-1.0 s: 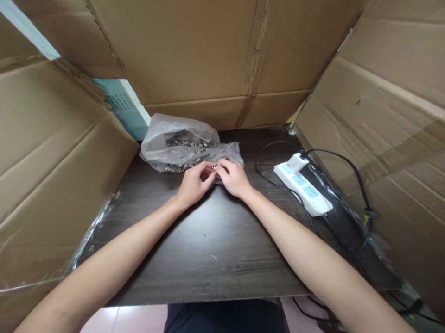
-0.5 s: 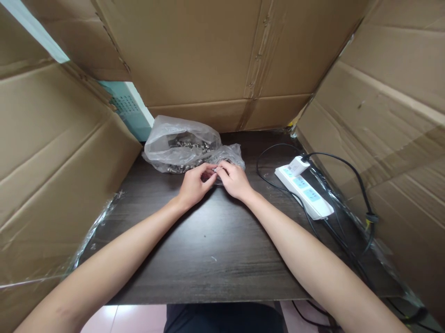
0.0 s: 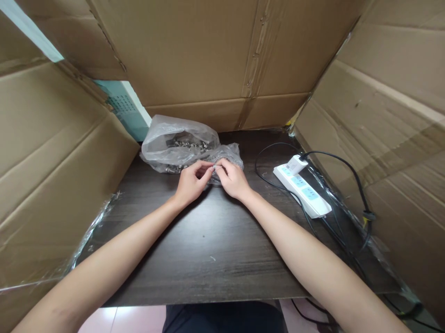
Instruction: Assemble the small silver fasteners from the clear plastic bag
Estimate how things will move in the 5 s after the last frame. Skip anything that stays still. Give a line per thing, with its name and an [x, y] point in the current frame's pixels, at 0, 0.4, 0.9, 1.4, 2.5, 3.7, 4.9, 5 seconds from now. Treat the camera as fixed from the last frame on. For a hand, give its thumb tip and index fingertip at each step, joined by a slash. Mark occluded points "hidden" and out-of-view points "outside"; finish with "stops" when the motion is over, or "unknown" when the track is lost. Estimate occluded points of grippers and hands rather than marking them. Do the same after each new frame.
small silver fastener: hidden hidden hidden hidden [220, 166] [218, 167] [211, 163] [211, 162]
left hand: [214, 169]/[215, 166] [213, 169]/[215, 167] [215, 168]/[215, 163] [192, 143]/[192, 140] [219, 169]/[219, 165] [217, 170]/[217, 170] [209, 165]/[212, 165] [208, 163]/[210, 163]
right hand: [217, 165]/[215, 172] [216, 166]/[214, 172] [220, 162]/[217, 171] [229, 163]/[225, 166] [229, 167]/[225, 162] [225, 167]/[220, 168] [215, 170]/[214, 158] [217, 170]/[214, 153]

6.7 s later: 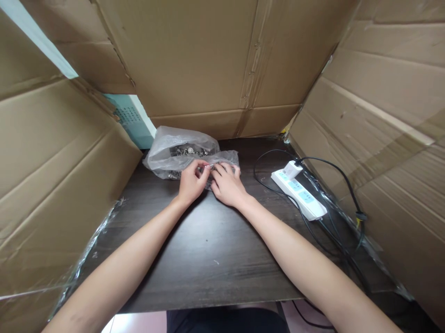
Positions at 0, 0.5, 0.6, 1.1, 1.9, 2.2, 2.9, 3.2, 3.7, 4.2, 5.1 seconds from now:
right hand: [213, 181]/[208, 172] [213, 181]/[208, 171] [213, 180]/[210, 172] [213, 181]/[211, 173] [218, 173]/[214, 173] [224, 169]/[221, 166] [220, 170]/[212, 167] [219, 170]/[212, 167] [218, 171]/[211, 168] [218, 171]/[211, 170] [217, 172]/[215, 174]

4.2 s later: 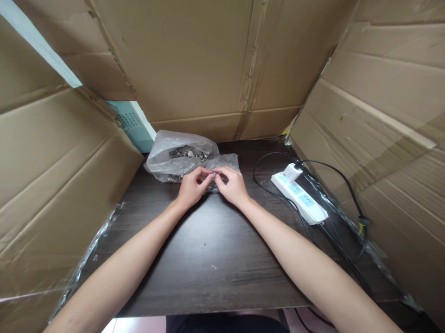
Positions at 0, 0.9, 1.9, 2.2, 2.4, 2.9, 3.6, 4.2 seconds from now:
right hand: [217, 175]/[210, 173] [215, 176]/[214, 177] [215, 175]/[211, 176] [216, 175]/[212, 176] [217, 174]/[212, 174] [222, 180]/[219, 181] [221, 180]/[220, 180] [221, 180]/[221, 177]

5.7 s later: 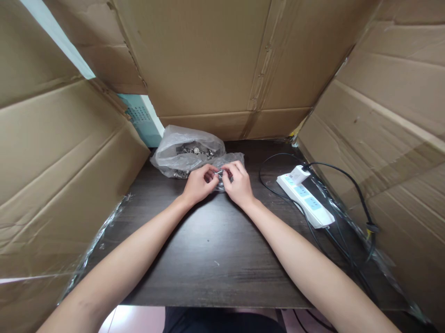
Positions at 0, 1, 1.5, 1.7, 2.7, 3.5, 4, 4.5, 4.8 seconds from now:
right hand: [225, 171]/[219, 171] [224, 173]/[217, 173] [223, 173]/[218, 169] [223, 173]/[217, 173] [221, 173]/[218, 172] [228, 167]/[224, 172] [225, 168]/[226, 180] [223, 169]/[225, 182] [223, 169]/[221, 174]

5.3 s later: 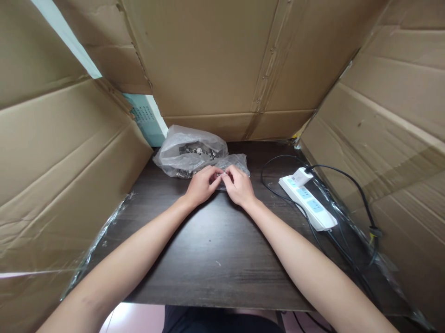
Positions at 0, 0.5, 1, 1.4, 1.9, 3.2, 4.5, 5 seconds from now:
right hand: [223, 174]/[225, 178] [227, 172]/[228, 179] [230, 170]/[230, 177] [228, 170]/[231, 179] [235, 164]/[229, 173] [228, 168]/[229, 179] stops

